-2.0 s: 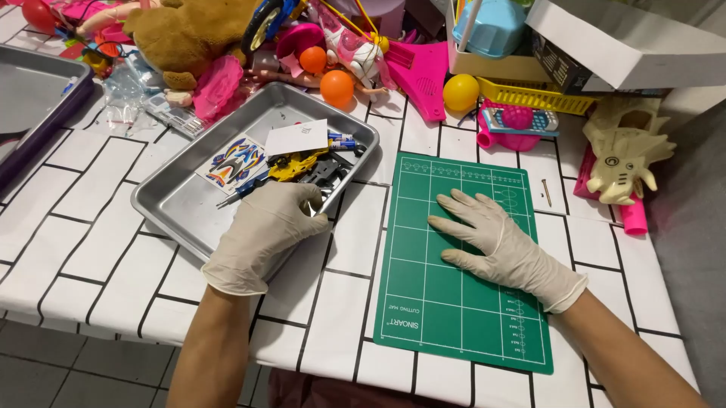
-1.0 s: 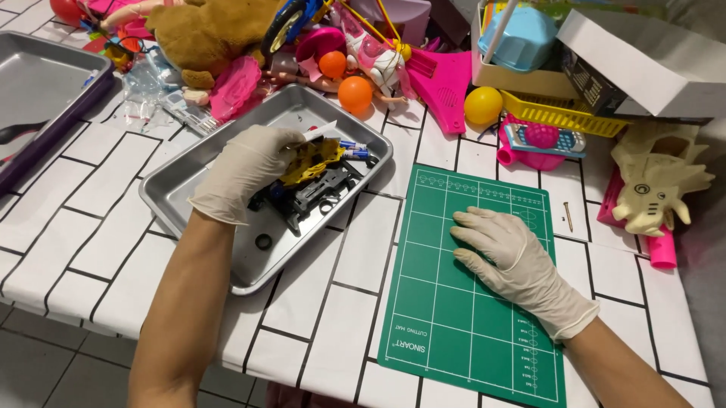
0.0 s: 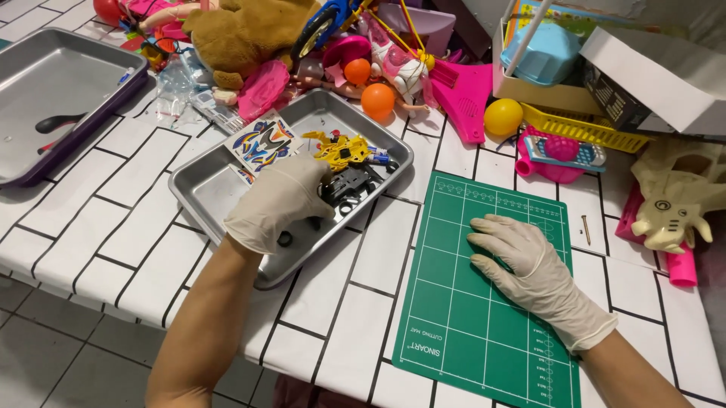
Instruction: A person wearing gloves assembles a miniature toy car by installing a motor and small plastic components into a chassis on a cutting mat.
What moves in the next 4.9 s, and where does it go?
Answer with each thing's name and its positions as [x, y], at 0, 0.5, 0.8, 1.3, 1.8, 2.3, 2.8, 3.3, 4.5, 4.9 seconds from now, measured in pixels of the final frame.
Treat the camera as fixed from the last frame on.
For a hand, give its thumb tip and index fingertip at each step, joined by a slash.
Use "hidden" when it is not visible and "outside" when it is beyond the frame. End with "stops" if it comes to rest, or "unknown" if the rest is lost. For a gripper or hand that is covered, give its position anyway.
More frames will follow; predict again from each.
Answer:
black toy car chassis: [345, 186] [338, 166] [318, 128] [293, 111] [348, 134] [458, 245] [461, 258] [461, 263] [466, 266] [468, 262]
yellow toy car body shell: [341, 151] [338, 145] [321, 128] [308, 122] stops
left hand: [335, 216]/[325, 188] [332, 186]/[324, 156] [309, 148]/[308, 129] [282, 131]/[283, 108] [322, 150]/[343, 132] [434, 239]/[449, 228] [437, 247]/[443, 237] [443, 267]/[445, 234] [449, 282]/[452, 245] [452, 272]/[454, 236]
right hand: [474, 257]/[470, 238] [474, 259]/[472, 239] [475, 258]/[471, 239] [474, 257]/[471, 238] [473, 258]/[470, 240] [512, 227]/[500, 209] [497, 240]/[491, 223] [500, 240]/[491, 235] [482, 260]/[481, 253] [476, 263]/[481, 252]

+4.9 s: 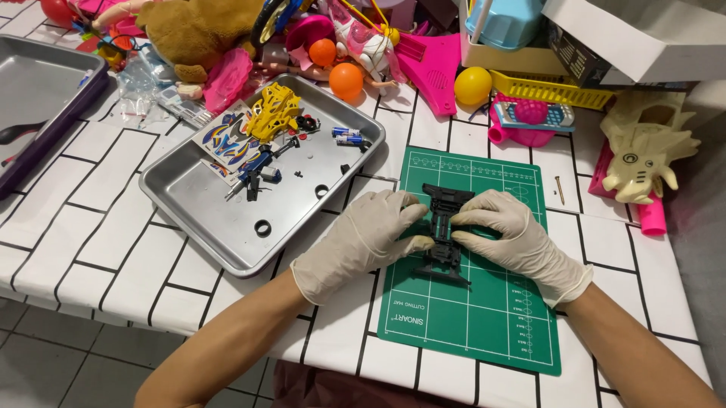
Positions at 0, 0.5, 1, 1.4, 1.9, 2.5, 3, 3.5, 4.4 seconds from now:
left hand: [429, 243]/[427, 208] [280, 144]/[272, 135] [265, 189]/[270, 180] [271, 180]/[275, 170] [438, 202]/[438, 199] [448, 196]/[442, 199] [451, 203]/[448, 196] [439, 218]/[440, 189] [434, 219]/[436, 192]
right hand: [452, 232]/[456, 222] [459, 222]/[458, 218] [458, 220]/[456, 215] [461, 217]/[459, 212] [471, 204]/[473, 193] [457, 200]/[457, 199] [455, 205]/[453, 203] [452, 198]/[450, 203] [455, 198]/[450, 207]

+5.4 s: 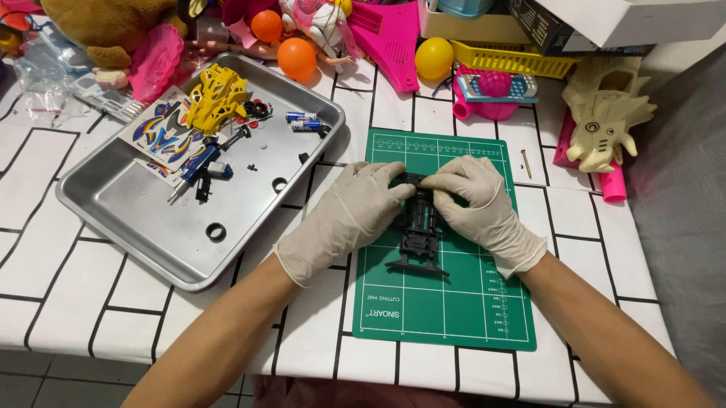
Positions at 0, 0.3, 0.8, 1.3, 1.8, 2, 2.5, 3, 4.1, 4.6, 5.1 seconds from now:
left hand: [399, 205]/[407, 192] [398, 207]/[409, 189] [397, 207]/[412, 190] [397, 209]/[413, 190] [381, 175]/[382, 166] [298, 136]/[310, 133] [247, 162]/[262, 158] [249, 165]/[260, 162] [415, 196]/[419, 175] [415, 205]/[411, 170] [419, 216]/[415, 187]
right hand: [438, 186]/[426, 187] [445, 186]/[428, 187] [445, 186]/[427, 187] [442, 188]/[426, 190] [446, 184]/[430, 185] [448, 182]/[431, 183] [447, 180]/[430, 181] [450, 178]/[434, 180] [420, 195]/[423, 180] [436, 179]/[437, 168] [434, 178]/[431, 174]

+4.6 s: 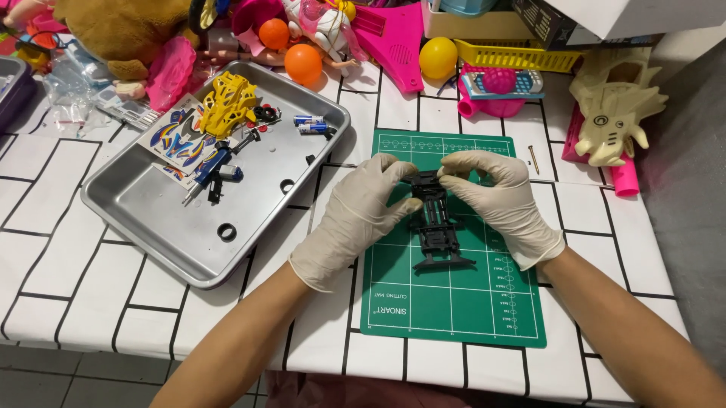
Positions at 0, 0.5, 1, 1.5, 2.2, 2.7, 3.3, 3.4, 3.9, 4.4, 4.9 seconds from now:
left hand: [419, 203]/[414, 169] [424, 214]/[419, 185] [419, 215]/[422, 186] [421, 217]/[422, 191] [421, 218]/[419, 194] [421, 215]/[423, 189] [409, 185]/[395, 164] [413, 187]/[400, 173] [428, 186]/[415, 171] stops
right hand: [439, 177]/[439, 166] [438, 176]/[434, 172] [440, 183]/[431, 177] [444, 186]/[426, 174] [433, 187]/[421, 178] [434, 185]/[428, 178] [427, 183]/[428, 179] [425, 183]/[424, 180] [430, 182]/[433, 180] [428, 182]/[430, 185] [427, 174]/[429, 187]

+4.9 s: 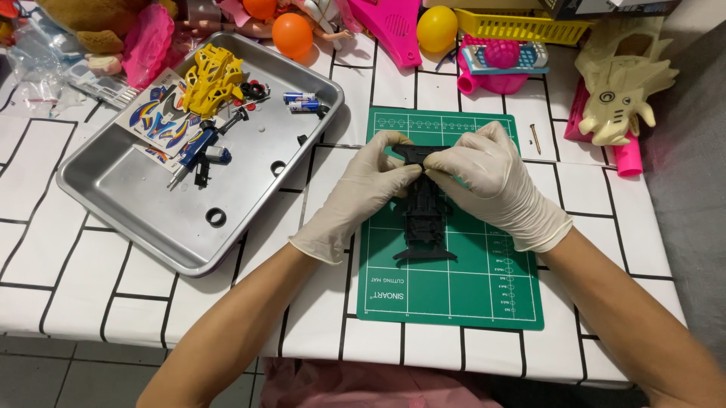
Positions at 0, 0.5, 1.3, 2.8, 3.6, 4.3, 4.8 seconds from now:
blue screwdriver: [196, 147] [196, 147] [196, 147] [196, 147] [196, 147] [184, 138] [162, 149]
left hand: [424, 170]/[411, 149] [418, 168]/[408, 145] [414, 178]/[400, 150] [335, 108]/[331, 106] [188, 127]/[194, 107] [185, 146]/[197, 121] [202, 161]/[201, 143]
right hand: [428, 154]/[430, 168] [422, 172]/[422, 158] [423, 182]/[415, 148] [452, 141]/[442, 130] [449, 141]/[440, 132] stops

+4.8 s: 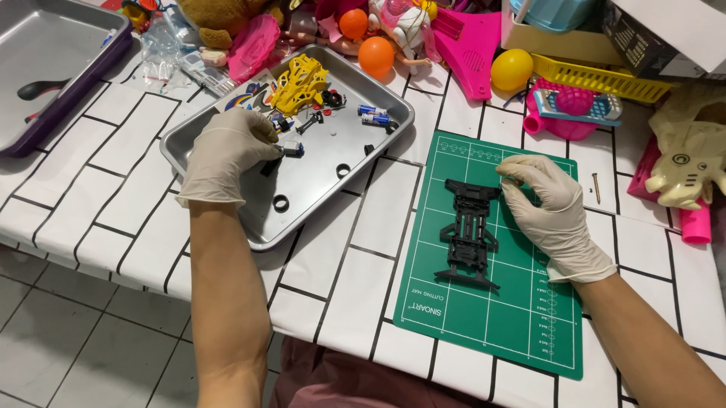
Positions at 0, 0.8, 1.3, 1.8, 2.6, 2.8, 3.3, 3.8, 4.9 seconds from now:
small black plastic cover strip: [270, 165] [347, 155] [439, 202] [479, 217] [484, 198] [489, 192] [494, 180] [478, 188] [474, 193]
left hand: [276, 153]/[278, 137] [354, 146]/[355, 123] [441, 191]/[447, 176] [477, 214]/[480, 199] [470, 234]/[476, 204] [471, 210]/[471, 195] [481, 182]/[475, 176] [461, 171]/[456, 161] [450, 211]/[464, 192]
right hand: [505, 176]/[497, 167] [513, 172]/[506, 160] [488, 189]/[491, 183] [477, 201]/[482, 203] [498, 192]/[504, 203] [501, 184]/[506, 195] [508, 175]/[503, 182] [490, 189]/[493, 188] [484, 205]/[485, 201]

